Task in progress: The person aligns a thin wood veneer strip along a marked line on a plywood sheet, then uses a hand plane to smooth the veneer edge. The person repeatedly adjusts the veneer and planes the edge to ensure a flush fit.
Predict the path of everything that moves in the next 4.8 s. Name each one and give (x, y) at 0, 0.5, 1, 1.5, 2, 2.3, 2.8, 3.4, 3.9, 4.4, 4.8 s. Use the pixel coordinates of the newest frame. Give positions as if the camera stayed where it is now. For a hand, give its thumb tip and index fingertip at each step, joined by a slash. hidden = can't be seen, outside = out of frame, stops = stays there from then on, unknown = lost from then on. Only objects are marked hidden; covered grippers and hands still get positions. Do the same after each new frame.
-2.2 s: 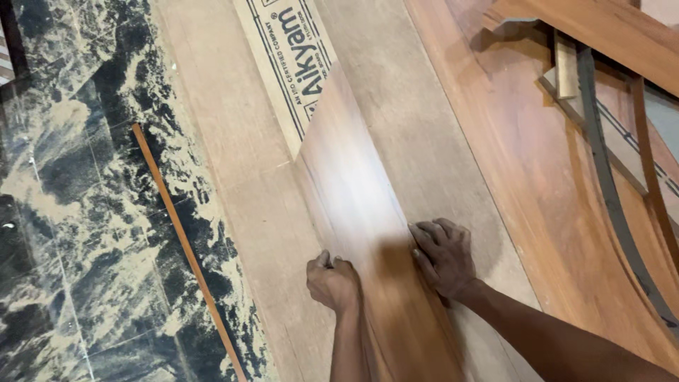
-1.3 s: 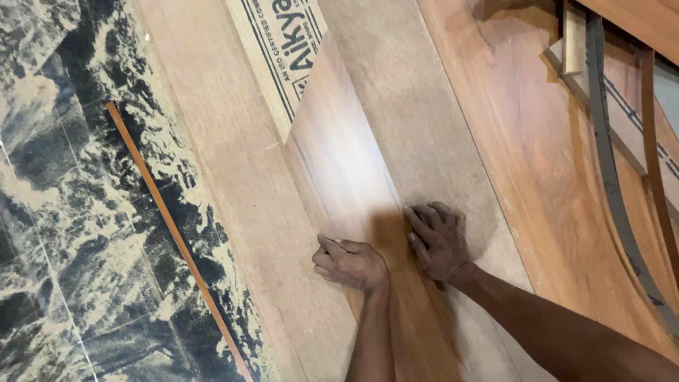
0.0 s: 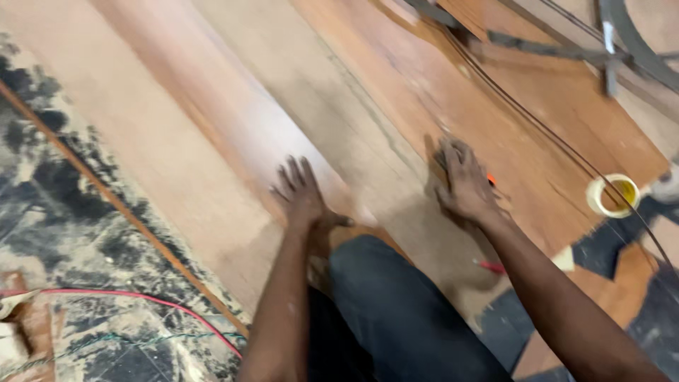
wood veneer strip with angled ends: (255, 122) (266, 140) (267, 157) (267, 154) (286, 162) (278, 160) (273, 158) (256, 130) (244, 119) (241, 109) (198, 74)
small metal hand plane with blue knob: (443, 161) (414, 235) (427, 273) (355, 189) (398, 199) (386, 190) (386, 195) (359, 191) (413, 253) (269, 81) (325, 158)
left hand: (353, 228)/(300, 161) (353, 227)/(297, 161) (352, 227)/(296, 161) (350, 227)/(295, 162) (355, 221)/(279, 196) (344, 219)/(274, 214) (349, 218)/(280, 196) (347, 216)/(287, 158) (322, 187)/(268, 121) (322, 185)/(272, 120) (269, 126)/(220, 65)
right hand: (436, 190)/(448, 144) (418, 250)/(425, 225) (424, 283)/(422, 271) (346, 193)/(343, 175) (382, 198)/(382, 176) (379, 193)/(377, 167) (383, 202)/(377, 172) (349, 194)/(352, 189) (407, 256)/(393, 236) (255, 78)/(254, 59) (320, 152)/(313, 138)

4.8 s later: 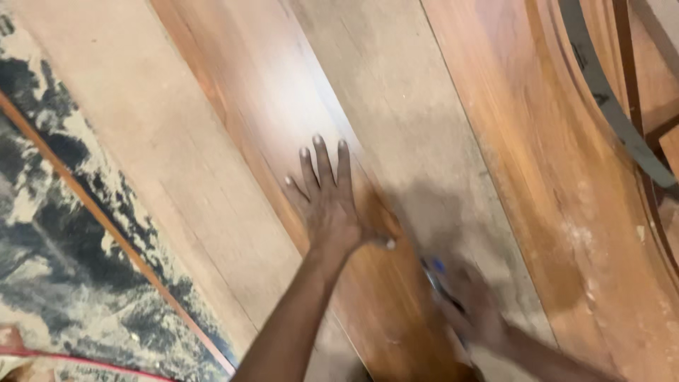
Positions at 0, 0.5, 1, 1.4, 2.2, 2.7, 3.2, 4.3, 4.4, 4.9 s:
wood veneer strip with angled ends: (302, 143) (280, 113) (291, 102) (290, 87) outside outside outside outside outside outside
small metal hand plane with blue knob: (446, 302) (405, 210) outside (444, 287) (364, 133) outside outside outside outside outside
left hand: (381, 239)/(336, 140) (337, 138)/(280, 11) (328, 124)/(269, 2) (332, 123)/outside outside outside outside outside stops
right hand: (437, 287)/(430, 264) (391, 199)/(390, 163) outside (419, 257)/(416, 222) (355, 130)/(354, 115) outside outside outside outside outside

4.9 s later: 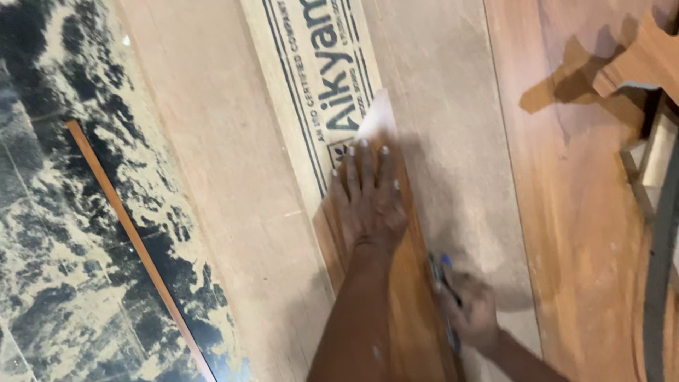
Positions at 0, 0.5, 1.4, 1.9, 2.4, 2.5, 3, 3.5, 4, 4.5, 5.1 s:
wood veneer strip with angled ends: (408, 302) (412, 309) (419, 322) (420, 342) outside outside outside outside outside outside outside
small metal hand plane with blue knob: (446, 297) (435, 247) (456, 303) outside outside outside outside outside outside outside outside
left hand: (394, 184)/(384, 147) (396, 185)/(385, 147) (392, 181)/(380, 143) (386, 172)/(370, 148) (429, 309)/(409, 277) outside/(419, 365) outside outside outside outside outside
right hand: (434, 274)/(435, 249) (426, 226)/(429, 205) (448, 290)/(455, 263) outside outside outside outside outside stops

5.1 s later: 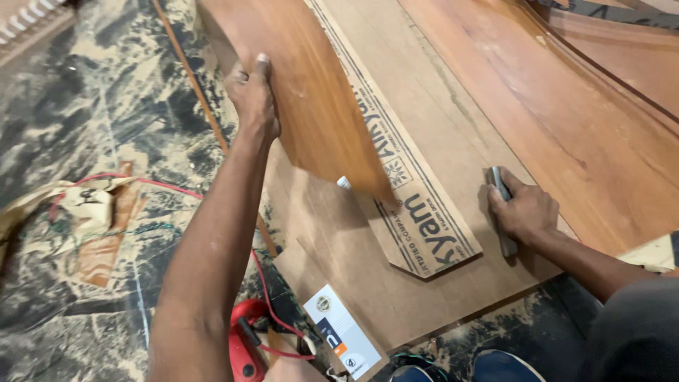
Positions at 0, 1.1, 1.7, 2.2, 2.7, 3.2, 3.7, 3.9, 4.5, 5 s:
wood veneer strip with angled ends: (297, 80) outside (209, 341) (301, 297) (345, 268) (367, 232) (377, 179) (375, 167) (373, 159) (377, 172)
small metal hand plane with blue knob: (502, 207) (500, 205) (500, 202) (500, 205) (500, 206) (485, 190) (430, 127) stops
left hand: (261, 56)/(264, 52) (84, 109)/(37, 114) (283, 254)/(264, 251) (376, 239)/(378, 236) (417, 230)/(436, 230) (362, 222)/(332, 208) (356, 201)/(339, 196) (355, 197)/(338, 193) (357, 182)/(328, 157) (383, 121)/(331, 86)
right hand: (489, 189)/(502, 170) (487, 187)/(500, 167) (488, 188)/(496, 164) (489, 188)/(495, 168) (487, 187)/(498, 166) (470, 170)/(475, 150) (416, 112)/(416, 102) (412, 109)/(412, 102) (412, 107)/(411, 102) (417, 110)/(415, 107)

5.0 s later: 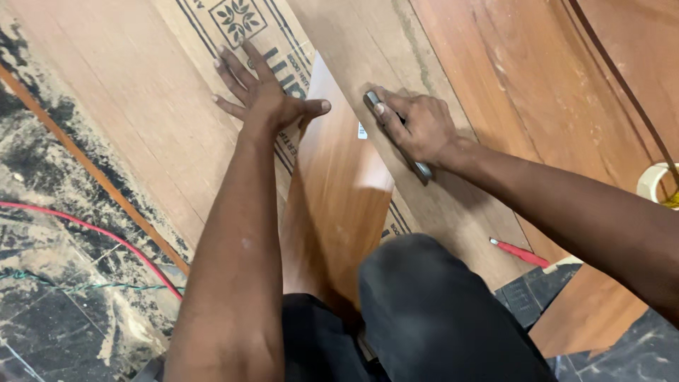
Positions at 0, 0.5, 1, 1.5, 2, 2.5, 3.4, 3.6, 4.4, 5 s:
wood veneer strip with angled ends: (334, 212) (332, 165) (329, 166) (328, 163) (329, 163) (327, 165) (329, 170) (329, 170) (324, 164) (329, 173)
small metal hand plane with blue knob: (396, 135) (387, 128) (402, 183) (344, 79) (344, 68) (389, 156) (340, 72) (405, 183) (405, 186) (410, 191)
right hand: (383, 114)/(376, 98) (376, 112)/(373, 91) (397, 181)/(390, 154) (339, 74)/(331, 44) (334, 61)/(327, 39) (387, 145)/(377, 124) (333, 49)/(336, 53) (398, 166)/(385, 143) (406, 175)/(398, 164) (410, 179)/(403, 173)

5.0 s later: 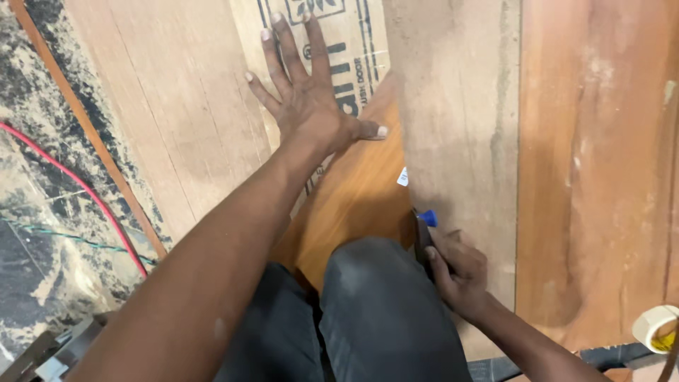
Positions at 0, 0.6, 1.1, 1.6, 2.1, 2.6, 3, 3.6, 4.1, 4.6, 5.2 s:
small metal hand plane with blue knob: (425, 246) (425, 249) (416, 205) (414, 152) (404, 102) (408, 125) (422, 246) (425, 249) (412, 132) (400, 85) (412, 133)
right hand: (431, 234)/(425, 224) (428, 214)/(423, 205) (424, 193)/(418, 182) (424, 142)/(423, 127) (421, 95)/(416, 107) (425, 113)/(422, 104) (429, 227)/(425, 232) (430, 216)/(428, 212) (422, 117)/(424, 122) (413, 56)/(420, 76) (420, 112)/(416, 120)

